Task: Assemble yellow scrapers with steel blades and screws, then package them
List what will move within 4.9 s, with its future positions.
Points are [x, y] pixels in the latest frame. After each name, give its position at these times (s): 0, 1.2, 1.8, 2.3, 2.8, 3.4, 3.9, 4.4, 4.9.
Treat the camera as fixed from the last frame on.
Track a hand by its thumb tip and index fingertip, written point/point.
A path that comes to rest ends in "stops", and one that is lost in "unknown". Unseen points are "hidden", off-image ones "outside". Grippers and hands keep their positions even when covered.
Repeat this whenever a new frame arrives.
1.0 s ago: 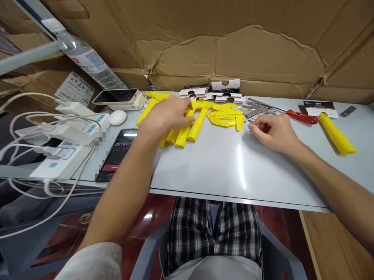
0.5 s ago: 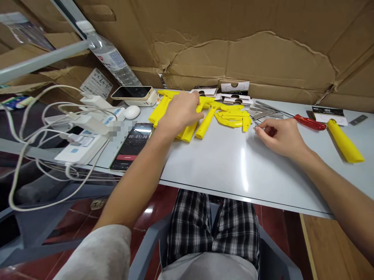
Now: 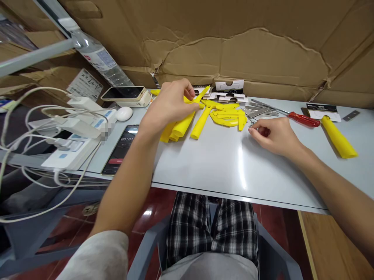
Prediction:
yellow scraper handle: [186, 121] [235, 147] [233, 140] [233, 141] [233, 141] [234, 142] [235, 148] [237, 153] [237, 154]
left hand: [199, 111]/[195, 101] [251, 130]/[245, 121] [245, 124]/[240, 124] [246, 125]/[240, 125] [247, 125]/[241, 125] [247, 125]/[241, 124] [253, 136]/[245, 123] [255, 140]/[247, 127] [255, 143]/[249, 130]
right hand: [252, 131]/[253, 135] [255, 118]/[252, 121] [274, 122]/[267, 117] [266, 123]/[264, 118] [275, 120]/[264, 114] [266, 112]/[264, 114] [256, 120]/[254, 123] [256, 121]/[255, 123] [258, 126]/[262, 122]

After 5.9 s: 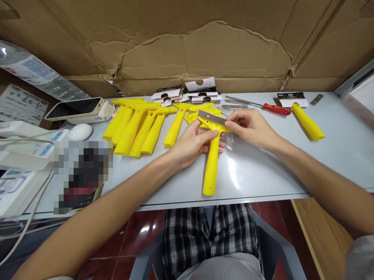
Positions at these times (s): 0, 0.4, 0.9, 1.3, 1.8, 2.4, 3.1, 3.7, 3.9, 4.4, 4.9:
yellow scraper handle: [213, 155] [213, 152] [214, 155] [214, 155] [214, 156] [205, 158] [209, 158] [219, 145] [222, 143] [225, 144] [226, 143]
steel scraper blade: [213, 118] [219, 110] [214, 119] [215, 118] [214, 120] [211, 122] [212, 121] [221, 113] [224, 110] stops
left hand: [222, 131]/[217, 123] [221, 131]/[216, 123] [223, 131]/[217, 123] [223, 132]/[218, 123] [221, 129]/[218, 124] [212, 121]/[214, 127] [216, 122]/[215, 124] [192, 107]/[186, 102] [195, 121]/[198, 115] [195, 129]/[206, 128] [196, 129]/[202, 132]
right hand: [221, 124]/[225, 128] [223, 120]/[231, 117] [222, 124]/[230, 122] [222, 125]/[229, 122] [221, 128]/[227, 124] [222, 124]/[222, 123] [221, 129]/[225, 123] [232, 118]/[236, 113] [234, 116]/[237, 111] stops

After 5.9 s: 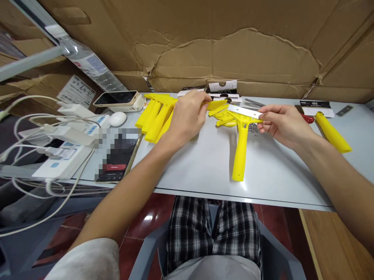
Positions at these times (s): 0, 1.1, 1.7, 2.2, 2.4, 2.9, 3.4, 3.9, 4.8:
yellow blade clamp plate: [215, 104] [233, 106] [240, 118] [240, 119] [240, 120] stops
left hand: [205, 109]/[212, 105] [221, 100]/[215, 100] [229, 109]/[224, 110] [230, 113]/[225, 112] [229, 115]/[224, 113] [230, 118]/[220, 113] [227, 120]/[218, 113] [226, 115]/[224, 112] [230, 117]/[228, 119]
right hand: [258, 117]/[258, 114] [253, 119]/[256, 115] [252, 119]/[255, 115] [253, 120]/[253, 116] [253, 120]/[253, 116] [254, 121]/[252, 116] [255, 116]/[252, 116] [252, 121]/[254, 116] [250, 118]/[251, 118]

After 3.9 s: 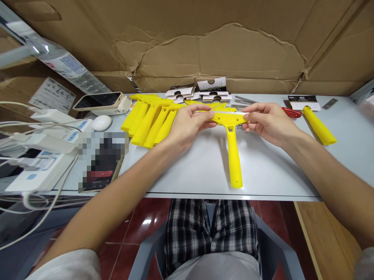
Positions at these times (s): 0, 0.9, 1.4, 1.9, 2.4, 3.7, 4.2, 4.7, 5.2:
yellow scraper handle: [233, 148] [231, 149] [230, 146] [230, 148] [230, 150] [235, 160] stops
steel scraper blade: [229, 113] [228, 113] [227, 112] [227, 115] [228, 116] [223, 122] stops
yellow blade clamp plate: [228, 119] [228, 120] [227, 118] [227, 121] [228, 123] [229, 129] stops
small steel screw: hidden hidden hidden hidden [249, 124] [226, 126] stops
left hand: [215, 114]/[212, 111] [219, 116]/[217, 117] [215, 113]/[216, 115] [217, 115]/[217, 118] [217, 117]/[218, 119] [229, 123]/[226, 127] stops
right hand: [241, 118]/[243, 113] [239, 115]/[241, 115] [256, 132]/[251, 131] [251, 133]/[247, 133] [254, 125]/[254, 127] [228, 127]/[227, 127] [230, 128]/[228, 128] [230, 128]/[228, 128] [238, 128]/[228, 129]

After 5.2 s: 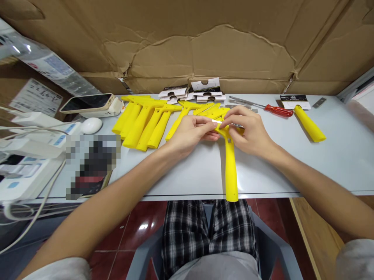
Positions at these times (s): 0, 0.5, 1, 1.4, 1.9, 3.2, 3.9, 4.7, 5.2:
yellow scraper handle: [230, 158] [226, 150] [222, 149] [214, 152] [205, 138] [200, 137] [201, 137] stops
steel scraper blade: [217, 121] [221, 117] [220, 116] [222, 119] [228, 116] [220, 106] stops
yellow blade clamp plate: [223, 129] [223, 123] [220, 122] [220, 125] [224, 119] [217, 111] stops
small steel screw: [219, 128] [216, 122] [213, 120] [213, 121] [219, 113] hidden hidden hidden hidden
small steel screw: hidden hidden hidden hidden hidden [239, 128] [240, 115] [230, 119] [228, 119]
left hand: [222, 124]/[220, 127] [214, 118]/[213, 120] [213, 115]/[212, 117] [213, 115]/[211, 116] [216, 139]/[219, 109] [214, 128]/[206, 123] [211, 130]/[207, 123] [214, 132]/[208, 125] [215, 132]/[210, 126]
right hand: [232, 128]/[222, 129] [237, 112]/[235, 110] [227, 124]/[229, 125] [228, 131]/[227, 131] [229, 128]/[228, 127] [244, 130]/[241, 130] [240, 117]/[242, 118] [229, 119]/[229, 119] [228, 121]/[228, 121]

